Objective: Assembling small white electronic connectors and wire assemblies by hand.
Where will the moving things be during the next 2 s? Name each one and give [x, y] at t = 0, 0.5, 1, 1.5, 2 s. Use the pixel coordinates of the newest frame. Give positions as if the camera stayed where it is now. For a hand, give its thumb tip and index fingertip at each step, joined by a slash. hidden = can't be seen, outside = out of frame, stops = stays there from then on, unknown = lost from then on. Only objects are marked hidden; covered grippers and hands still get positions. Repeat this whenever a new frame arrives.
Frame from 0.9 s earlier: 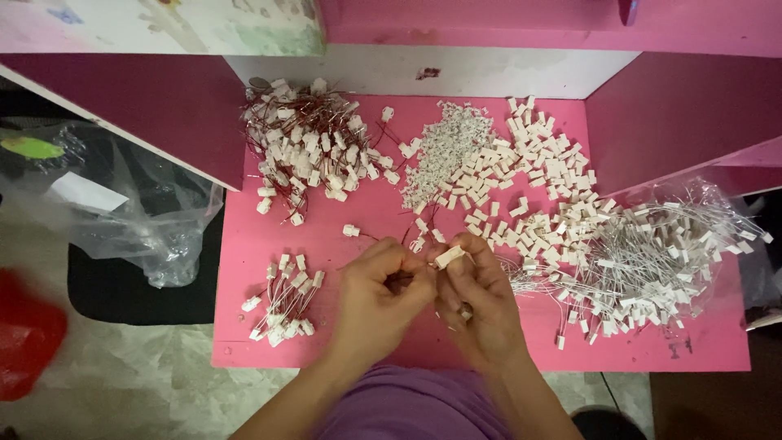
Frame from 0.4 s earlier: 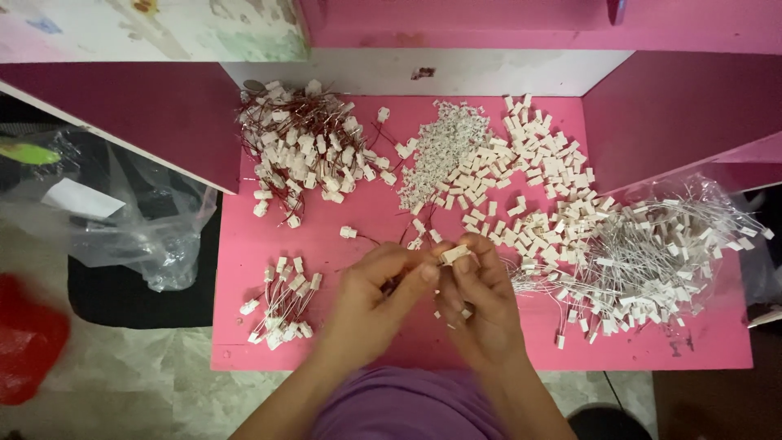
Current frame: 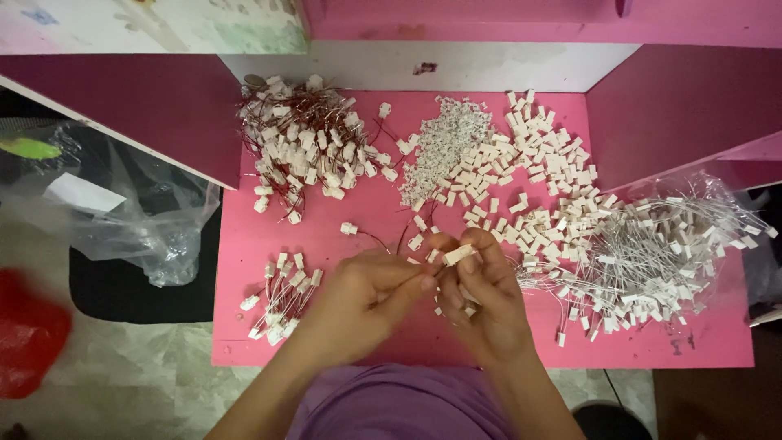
white rectangular connector with white leads: [458, 254] [457, 261] [446, 265] [444, 271] [457, 265]
left hand: [423, 284]/[425, 286] [412, 272]/[410, 274] [423, 279]/[422, 277] [422, 284]/[425, 276] [402, 209]/[397, 202]
right hand: [470, 258]/[464, 240] [470, 265]/[461, 247] [455, 272]/[448, 256] [448, 277]/[442, 265] [453, 266]/[448, 268]

